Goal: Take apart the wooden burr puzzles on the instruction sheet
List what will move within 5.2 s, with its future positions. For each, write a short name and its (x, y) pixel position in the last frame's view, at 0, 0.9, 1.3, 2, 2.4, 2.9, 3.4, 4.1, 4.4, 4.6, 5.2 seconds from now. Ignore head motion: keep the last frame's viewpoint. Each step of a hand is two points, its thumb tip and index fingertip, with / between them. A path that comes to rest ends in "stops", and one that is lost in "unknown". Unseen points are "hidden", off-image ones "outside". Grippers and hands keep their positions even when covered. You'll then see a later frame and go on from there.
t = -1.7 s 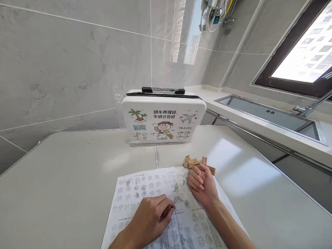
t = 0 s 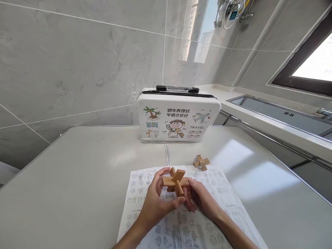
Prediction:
flat notched wooden puzzle slat: (176, 183) (182, 195) (181, 191) (174, 187) (174, 190) (174, 190) (178, 192) (180, 192) (179, 190) (178, 190) (167, 179)
flat notched wooden puzzle slat with a dark mark: (176, 182) (178, 194) (177, 191) (174, 185) (173, 187) (173, 186) (178, 190) (175, 190) (174, 190) (174, 189) (173, 193)
flat wooden puzzle slat with a closed slot: (177, 183) (181, 195) (180, 192) (174, 185) (173, 186) (174, 185) (177, 195) (178, 190) (179, 191) (178, 188) (177, 196)
left hand: (183, 198)/(170, 170) (180, 213)/(180, 176) (177, 208)/(177, 173) (183, 212)/(171, 165) (182, 208)/(173, 169) (184, 207)/(172, 169) (177, 199)/(183, 178) (182, 206)/(177, 172) (184, 205)/(176, 173) (189, 216)/(172, 167) (172, 183)/(162, 162)
right hand: (188, 178)/(185, 198) (188, 188)/(192, 197) (186, 184)/(189, 195) (182, 184)/(178, 187) (181, 187)/(179, 189) (181, 186)/(177, 187) (184, 188)/(184, 192) (186, 181)/(188, 193) (184, 184)/(183, 195) (184, 183)/(184, 193) (181, 188)/(182, 197)

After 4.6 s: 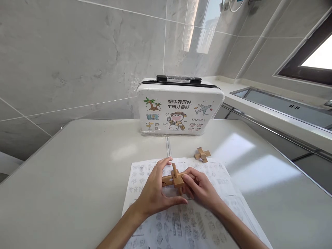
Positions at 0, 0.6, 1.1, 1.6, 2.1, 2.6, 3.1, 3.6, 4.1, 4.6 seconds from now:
flat notched wooden puzzle slat: (177, 180) (167, 169) (156, 164) (152, 169) (138, 164) stops
flat notched wooden puzzle slat with a dark mark: (174, 180) (173, 183) (181, 166) (179, 167) (178, 169) (181, 179) (182, 179) (181, 178) (181, 176) (173, 166)
flat wooden puzzle slat with a closed slot: (177, 178) (177, 186) (185, 167) (183, 168) (182, 170) (182, 181) (193, 179) (193, 178) (195, 176) (195, 167)
left hand: (188, 204)/(172, 159) (172, 174)/(162, 154) (162, 169)/(153, 153) (158, 167)/(159, 159) (160, 164)/(163, 160) (174, 173)/(174, 178) (177, 174)/(176, 180) (175, 173)/(176, 180) (175, 173)/(176, 181) (167, 166)/(167, 172)
right hand: (183, 174)/(184, 183) (180, 178)/(181, 187) (192, 163)/(191, 173) (191, 164)/(190, 174) (189, 165)/(189, 176) (191, 175)/(179, 178) (195, 176)/(187, 174) (193, 172)/(186, 176) (193, 167)/(185, 170) (195, 161)/(191, 164)

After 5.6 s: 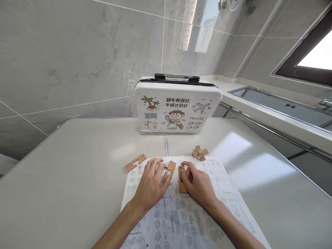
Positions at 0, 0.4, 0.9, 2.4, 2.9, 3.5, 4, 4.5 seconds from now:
flat notched wooden puzzle slat with a dark mark: (169, 172) hidden hidden (144, 162) stops
flat wooden puzzle slat with a closed slot: (183, 179) (177, 182) (175, 181) (151, 164) stops
left hand: (169, 174)/(168, 171) (181, 197)/(179, 167) (175, 192)/(178, 165) (168, 180)/(174, 177) (168, 179)/(174, 176) stops
right hand: (181, 171)/(180, 168) (178, 175)/(174, 170) (178, 175)/(174, 168) (179, 178)/(172, 173) (180, 177)/(173, 173) (184, 171)/(180, 166) (193, 161)/(200, 151) (192, 160)/(196, 155)

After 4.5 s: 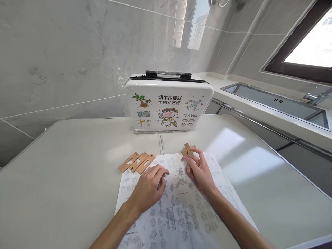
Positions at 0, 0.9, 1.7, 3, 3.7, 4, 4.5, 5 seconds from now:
small chunky wooden burr puzzle: (188, 151) (166, 169) (170, 174) (166, 167) (169, 171) (169, 167) (172, 171) (173, 172)
left hand: (163, 176)/(170, 176) (167, 177)/(169, 162) (179, 189)/(170, 165) (171, 175)/(161, 158) (176, 183)/(166, 160) (172, 177)/(162, 160) (174, 182)/(166, 165) (179, 188)/(177, 168)
right hand: (186, 157)/(190, 152) (181, 180)/(171, 171) (172, 179)/(173, 174) (175, 170)/(173, 165) (173, 174)/(169, 169) (178, 165)/(176, 164) (178, 163)/(178, 166) (180, 169)/(182, 171)

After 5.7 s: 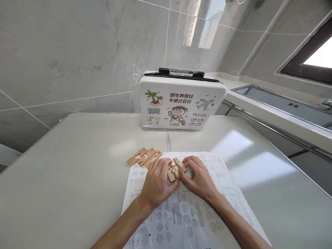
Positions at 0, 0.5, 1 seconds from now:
small chunky wooden burr puzzle: (176, 170) (173, 176) (158, 178)
left hand: (178, 176)/(176, 164) (175, 179)/(180, 168) (162, 173)/(173, 168)
right hand: (182, 170)/(185, 172) (176, 176)/(177, 177) (179, 172)/(178, 176)

